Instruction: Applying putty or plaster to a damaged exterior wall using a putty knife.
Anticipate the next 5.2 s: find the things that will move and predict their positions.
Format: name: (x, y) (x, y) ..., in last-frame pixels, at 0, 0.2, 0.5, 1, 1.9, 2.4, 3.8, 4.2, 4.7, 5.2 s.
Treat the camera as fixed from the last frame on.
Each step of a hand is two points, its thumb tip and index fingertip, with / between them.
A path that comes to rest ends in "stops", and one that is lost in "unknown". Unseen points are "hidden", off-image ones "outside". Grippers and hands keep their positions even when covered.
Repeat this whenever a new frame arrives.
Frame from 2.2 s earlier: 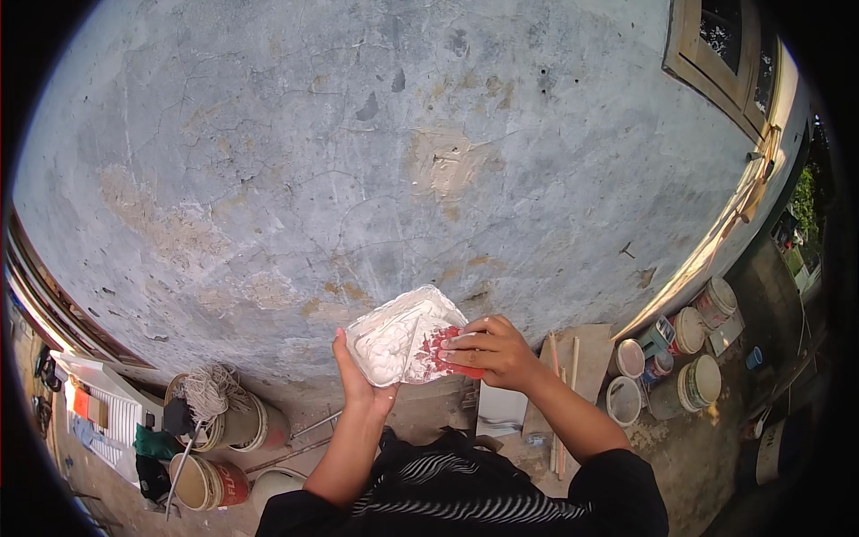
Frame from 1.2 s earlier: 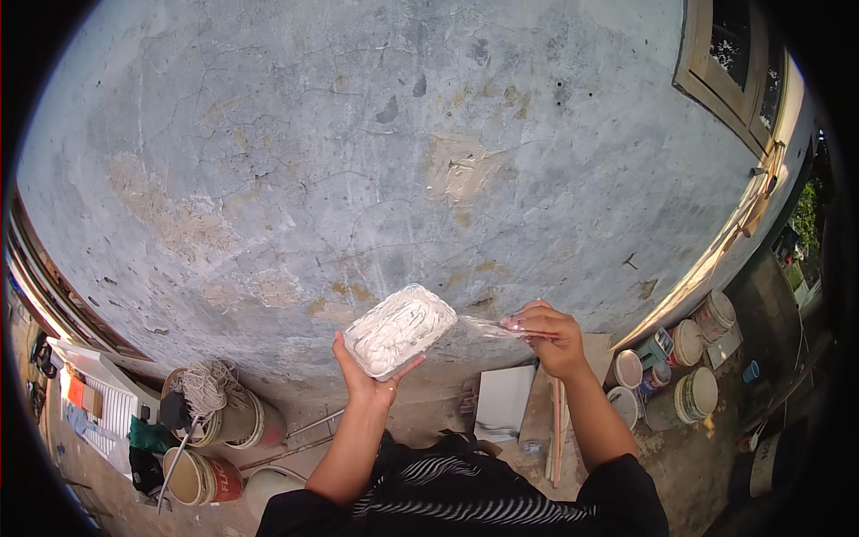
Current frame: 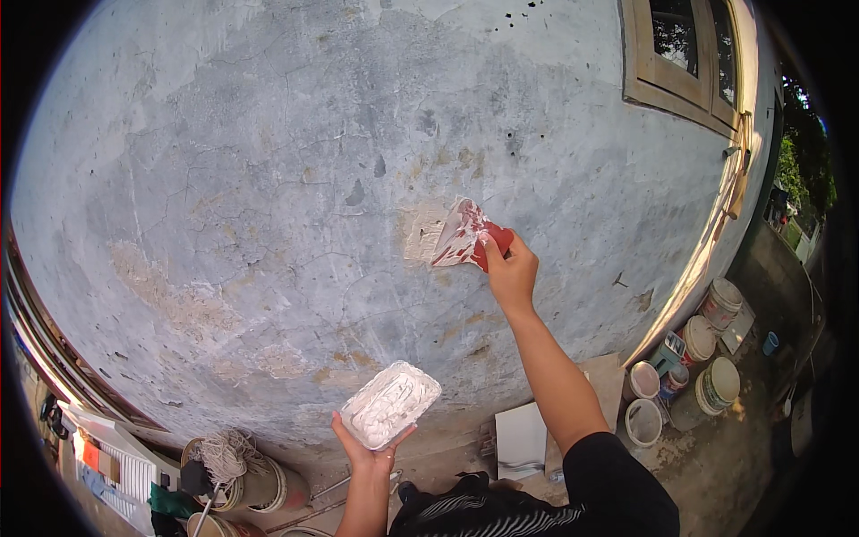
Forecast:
rectangular plastic tub of white putty: (391, 404) (390, 402) (389, 400) (387, 396) (365, 392) (369, 388) (356, 395) (360, 393) (360, 389) (357, 387)
red plastic putty knife: (468, 238) (499, 241) (535, 240) (424, 234) (478, 232) (360, 264) (424, 237) (369, 305) (404, 353) (385, 364)
right hand: (486, 236)/(487, 237) (515, 242)/(515, 241) (545, 249)/(547, 239) (408, 260)/(418, 236) (470, 254)/(479, 236) (362, 292)/(362, 266) (409, 263)/(417, 241) (378, 329)/(378, 311) (414, 366)/(412, 354) (395, 379)/(395, 369)

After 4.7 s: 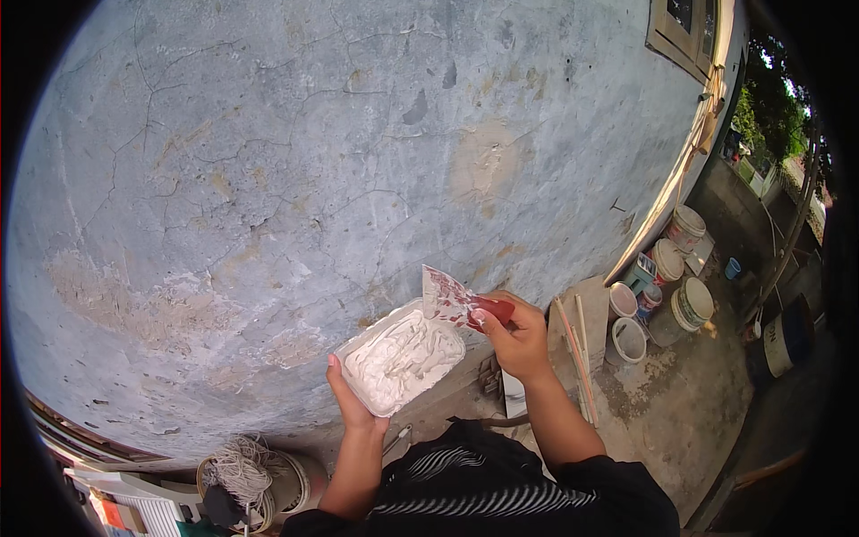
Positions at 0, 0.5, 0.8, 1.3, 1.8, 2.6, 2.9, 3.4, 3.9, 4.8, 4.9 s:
rectangular plastic tub of white putty: (400, 357) (395, 355) (401, 354) (404, 352) (403, 348) (394, 350) (395, 352) (394, 354) (393, 337) (396, 350) (397, 353)
red plastic putty knife: (462, 303) (434, 322) (427, 330) (449, 319) (546, 242) (546, 158) (552, 146) (557, 171) (440, 361) (478, 177) (479, 171)
right hand: (477, 316)/(471, 303) (450, 336)/(447, 324) (443, 345)/(440, 333) (463, 324)/(455, 318) (559, 253)/(558, 236) (562, 154)/(561, 147) (571, 144)/(569, 137) (577, 186)/(581, 173) (478, 360)/(449, 359) (499, 175)/(492, 171) (496, 168)/(491, 168)

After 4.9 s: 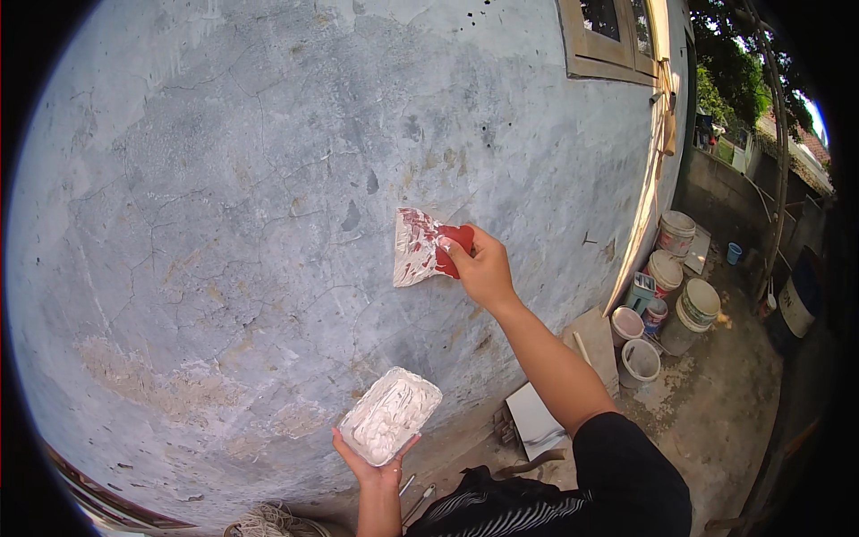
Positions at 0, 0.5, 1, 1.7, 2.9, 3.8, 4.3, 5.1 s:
rectangular plastic tub of white putty: (391, 416) (398, 419) (405, 417) hidden (399, 436) (403, 450) (409, 439) hidden
red plastic putty knife: (429, 248) (494, 230) (476, 260) (466, 260) (360, 335) (349, 348) (461, 327) (462, 385)
right hand: (443, 243)/(440, 242) (510, 226)/(509, 227) (494, 259)/(491, 260) (480, 257)/(481, 260) (374, 352)/(365, 325) (360, 368)/(347, 346) (471, 326)/(466, 321) (477, 384)/(473, 378)

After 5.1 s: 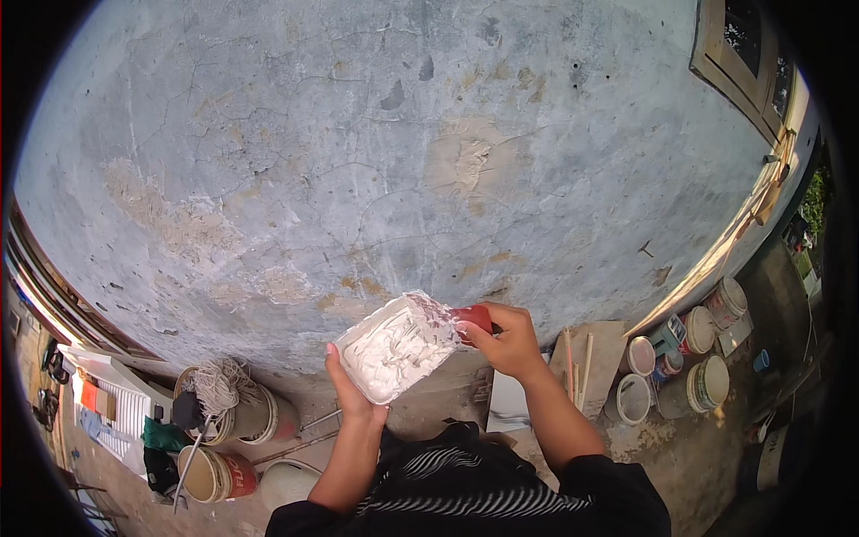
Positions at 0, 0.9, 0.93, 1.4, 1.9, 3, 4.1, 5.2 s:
rectangular plastic tub of white putty: hidden (416, 342) (413, 338) (410, 315) (411, 317) (418, 320) hidden (410, 330)
red plastic putty knife: (447, 321) (535, 222) (518, 234) (498, 278) (508, 281) (506, 204) (520, 225) (575, 207)
right hand: (462, 328)/(462, 320) (559, 243)/(564, 229) (546, 255)/(551, 240) (514, 291)/(516, 282) (525, 295)/(526, 287) (529, 227)/(527, 228) (538, 234)/(543, 234) (590, 212)/(597, 214)

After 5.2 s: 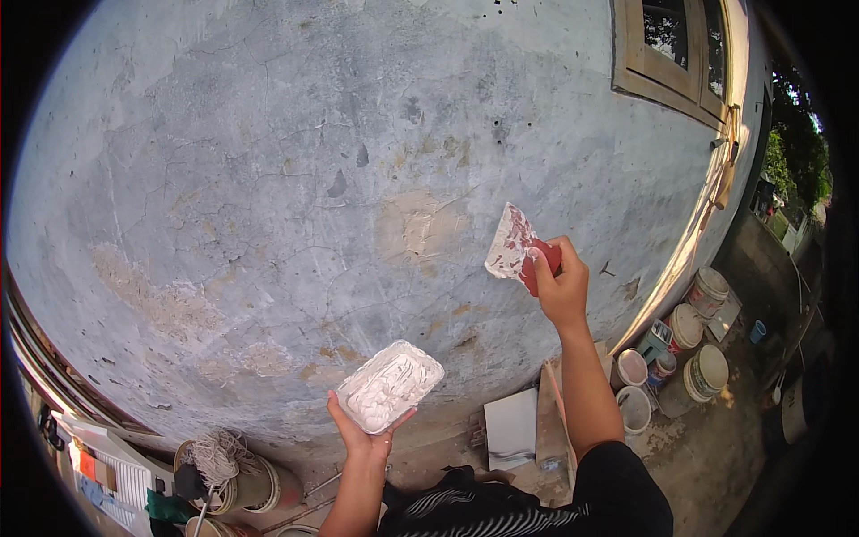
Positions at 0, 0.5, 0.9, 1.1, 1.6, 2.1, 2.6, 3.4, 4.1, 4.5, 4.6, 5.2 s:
rectangular plastic tub of white putty: (389, 387) (389, 390) (380, 390) (382, 390) (374, 395) (356, 403) (380, 401) stops
red plastic putty knife: (521, 251) (418, 249) (464, 252) (486, 260) (434, 225) (348, 301) (455, 282) (440, 283) (440, 288) stops
left hand: (327, 391)/(366, 373) (327, 397)/(366, 377) (318, 397)/(356, 377) (321, 396)/(358, 377) (313, 403)/(350, 383) (303, 411)/(335, 393) (319, 407)/(357, 387) (310, 412)/(345, 391) stops
right hand: (535, 252)/(543, 253) (431, 251)/(439, 247) (482, 253)/(489, 253) (502, 264)/(507, 265) (417, 244)/(429, 239) (353, 323)/(361, 319) (459, 299)/(467, 302) (454, 276)/(455, 276) (451, 282)/(452, 283) stops

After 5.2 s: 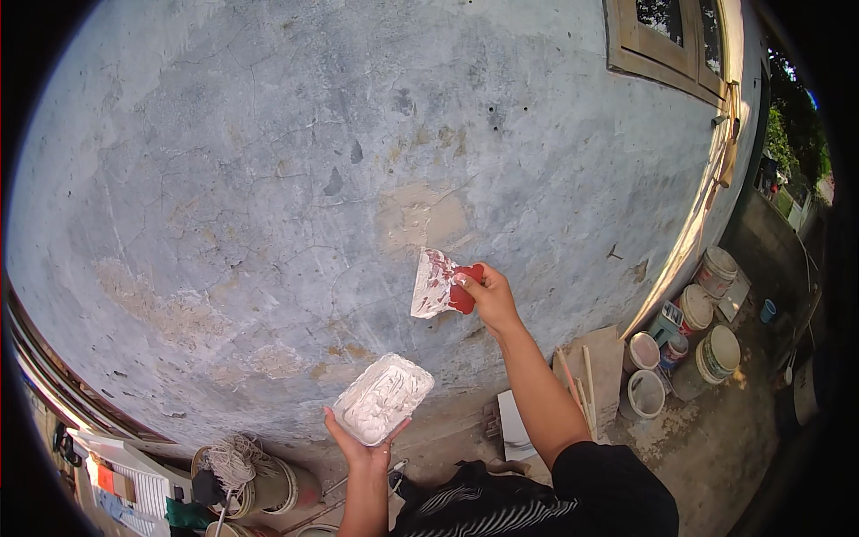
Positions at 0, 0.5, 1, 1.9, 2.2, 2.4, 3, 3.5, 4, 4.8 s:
rectangular plastic tub of white putty: (384, 400) (381, 399) (382, 398) (388, 401) (410, 407) (406, 408) (358, 461) (361, 496) (326, 490) (323, 475)
red plastic putty knife: (444, 285) (440, 282) (441, 287) (452, 307) (441, 385) (431, 417) (371, 471) (386, 497) (336, 528) (372, 474)
left hand: (323, 408)/(359, 387) (323, 408)/(358, 387) (324, 407)/(360, 386) (329, 412)/(364, 390) (350, 415)/(389, 393) (346, 413)/(386, 393) (307, 462)/(347, 446) (304, 487)/(346, 474) (269, 490)/(303, 472) (268, 478)/(302, 455)
right hand: (456, 275)/(455, 276) (456, 273)/(455, 275) (455, 277)/(454, 279) (467, 299)/(467, 299) (454, 390)/(452, 386) (447, 421)/(441, 416) (383, 477)/(378, 470) (397, 505)/(397, 496) outside/(337, 532) (391, 482)/(383, 473)

